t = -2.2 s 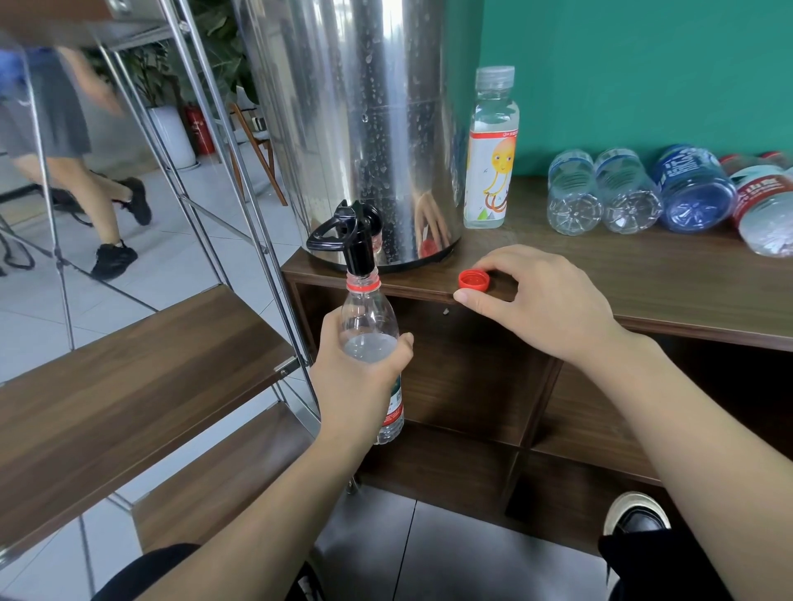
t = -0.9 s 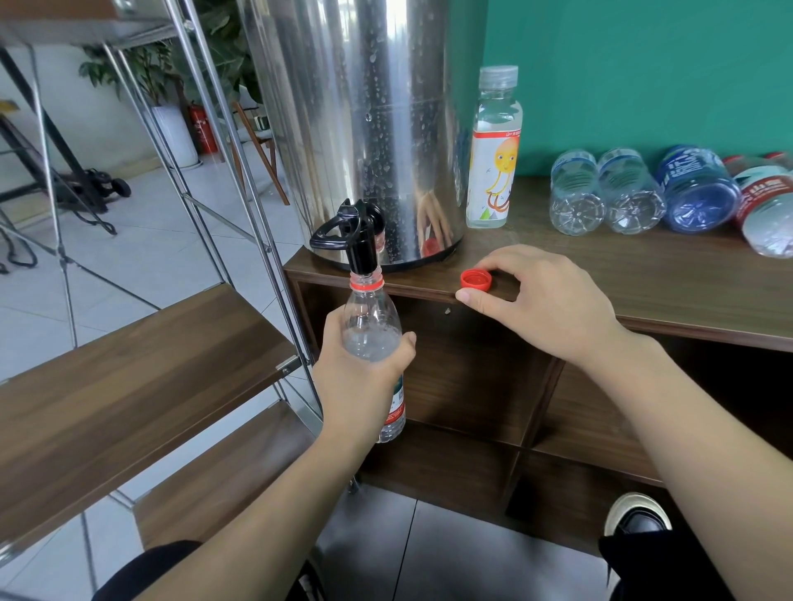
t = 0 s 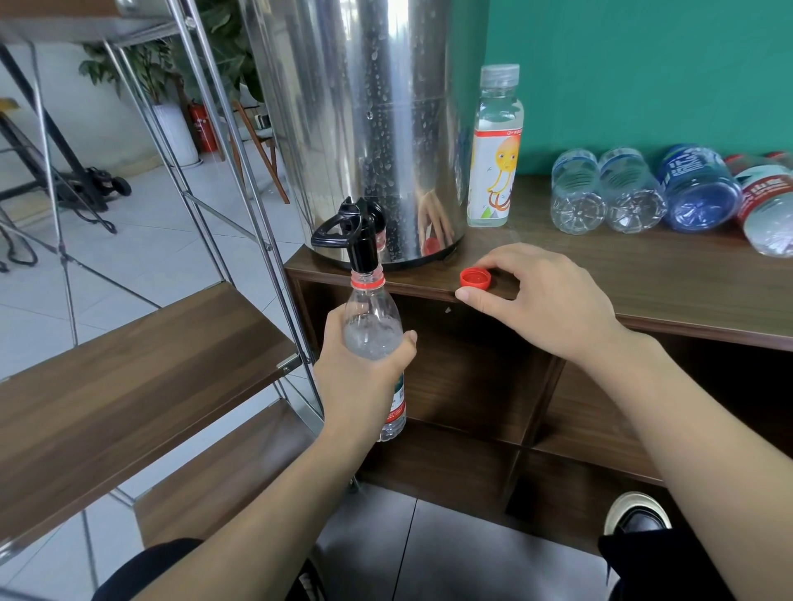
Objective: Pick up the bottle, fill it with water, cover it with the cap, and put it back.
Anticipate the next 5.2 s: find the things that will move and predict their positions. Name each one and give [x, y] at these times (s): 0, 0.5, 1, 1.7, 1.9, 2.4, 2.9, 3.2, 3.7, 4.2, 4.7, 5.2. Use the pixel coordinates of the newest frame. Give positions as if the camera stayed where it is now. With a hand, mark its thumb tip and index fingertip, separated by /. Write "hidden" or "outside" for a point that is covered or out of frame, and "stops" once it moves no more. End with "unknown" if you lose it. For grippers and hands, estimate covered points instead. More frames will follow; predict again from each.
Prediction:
red bottle cap: [476, 278] [476, 278] [476, 278] [476, 278] [476, 278] [476, 278] [476, 278] [476, 278] [476, 278] [476, 278] [466, 277] [455, 277]
black dispenser tap lever: [335, 232] [335, 232] [335, 232] [335, 232] [335, 232] [338, 230] [339, 231] [337, 231] [334, 227] [347, 177] stops
right hand: [462, 285]/[471, 274] [462, 287]/[471, 273] [462, 287]/[471, 273] [461, 288]/[470, 272] [455, 274]/[469, 249] [346, 240]/[358, 206] [334, 247]/[341, 224] [337, 246]/[345, 223] [337, 235]/[355, 224] [375, 159]/[372, 162] [440, 270]/[461, 260] [435, 298]/[437, 262]

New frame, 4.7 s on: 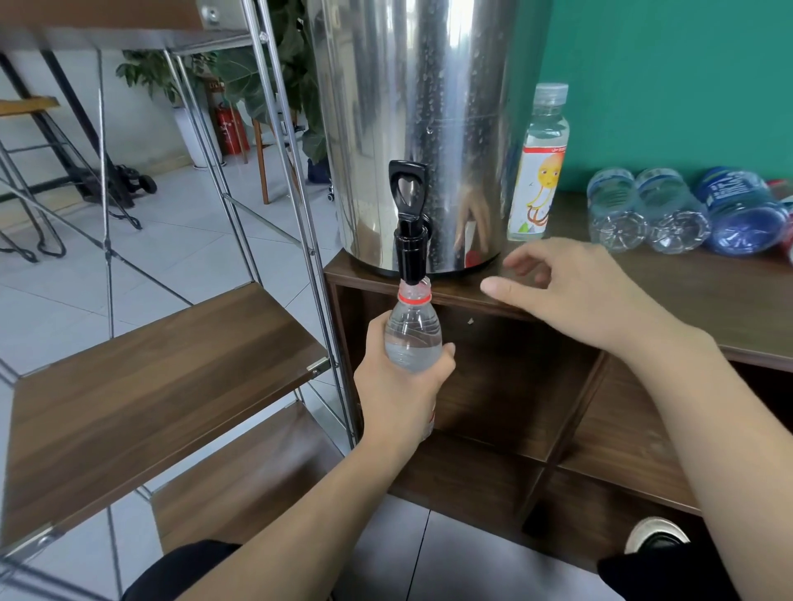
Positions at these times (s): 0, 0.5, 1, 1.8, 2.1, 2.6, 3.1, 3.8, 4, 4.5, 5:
clear bottle with red label: [414, 358] [410, 365] [423, 382] [456, 411] [465, 415] [467, 415] [486, 416] [577, 200] [599, 192] [603, 186] [590, 174]
red bottle cap: [504, 291] [495, 290] [451, 295] [486, 334] [493, 335] [502, 341] [531, 339] [587, 46] [630, 50] [640, 50] [631, 46]
left hand: [452, 344]/[407, 311] [450, 354]/[407, 319] [470, 377]/[425, 335] [503, 416]/[468, 364] [512, 421]/[478, 368] [514, 424]/[480, 366] [540, 428]/[496, 364] [631, 190]/[595, 145] [668, 166]/[620, 136] [598, 271]/[569, 226] [534, 303]/[515, 299]
right hand: [485, 282]/[502, 273] [479, 309]/[481, 274] [443, 328]/[436, 276] [482, 367]/[457, 327] [479, 369]/[462, 325] [509, 357]/[496, 335] [497, 340]/[550, 349] [626, 300]/[625, 296] [636, 300]/[628, 296] [626, 296]/[626, 284] [553, 272]/[565, 242]

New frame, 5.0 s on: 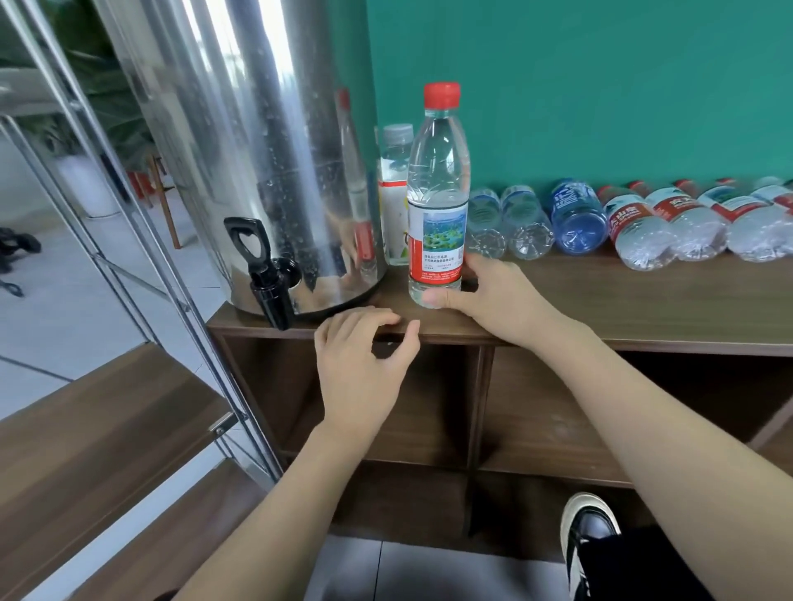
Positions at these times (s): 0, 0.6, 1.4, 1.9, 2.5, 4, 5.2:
clear bottle with red label: [437, 203] [412, 193] stops
red bottle cap: [441, 95] [412, 95] stops
clear bottle with blue and white label: [486, 223] [486, 223] [475, 236] [465, 271] [461, 272] [338, 418] [329, 445]
left hand: [412, 326]/[398, 323] [410, 330]/[399, 325] [407, 330]/[397, 324] [442, 333]/[411, 287] [487, 312]/[460, 270] [379, 432]/[347, 369] [368, 449]/[351, 404]
right hand: [424, 294]/[436, 263] [414, 270]/[449, 285] [456, 270]/[471, 234] [498, 276]/[498, 272] [524, 297]/[533, 307] [364, 346]/[377, 363] [388, 375]/[374, 337]

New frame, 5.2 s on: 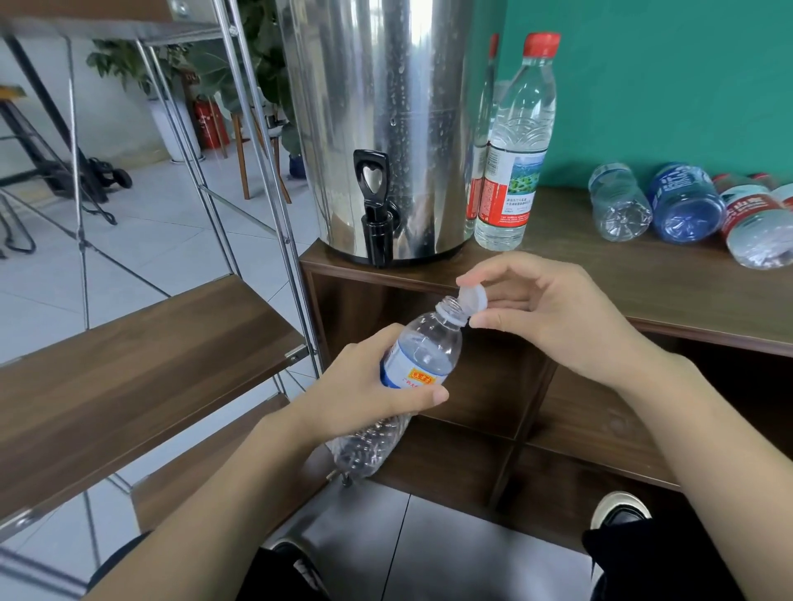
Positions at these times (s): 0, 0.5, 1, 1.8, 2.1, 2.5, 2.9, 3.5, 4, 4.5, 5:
black dispenser tap lever: [372, 176] [372, 176] [372, 176] [359, 204] [355, 227] stops
clear bottle with blue and white label: [399, 385] [377, 358] [377, 349] [377, 345] [377, 346] [384, 348] [387, 345] [384, 340] stops
translucent white bottle cap: [472, 299] [482, 277] hidden hidden hidden [478, 276] stops
left hand: [444, 391]/[430, 349] [415, 348]/[378, 321] [415, 330]/[377, 304] [416, 323]/[379, 300] [414, 323]/[379, 302] [419, 325]/[388, 306] [424, 320]/[390, 304] [420, 312]/[387, 298] stops
right hand: [474, 326]/[467, 287] [474, 287]/[488, 271] [421, 229]/[426, 212] [355, 210]/[352, 190] [367, 239]/[363, 212] [466, 260]/[473, 249] [468, 279]/[481, 262] [467, 274]/[479, 275] stops

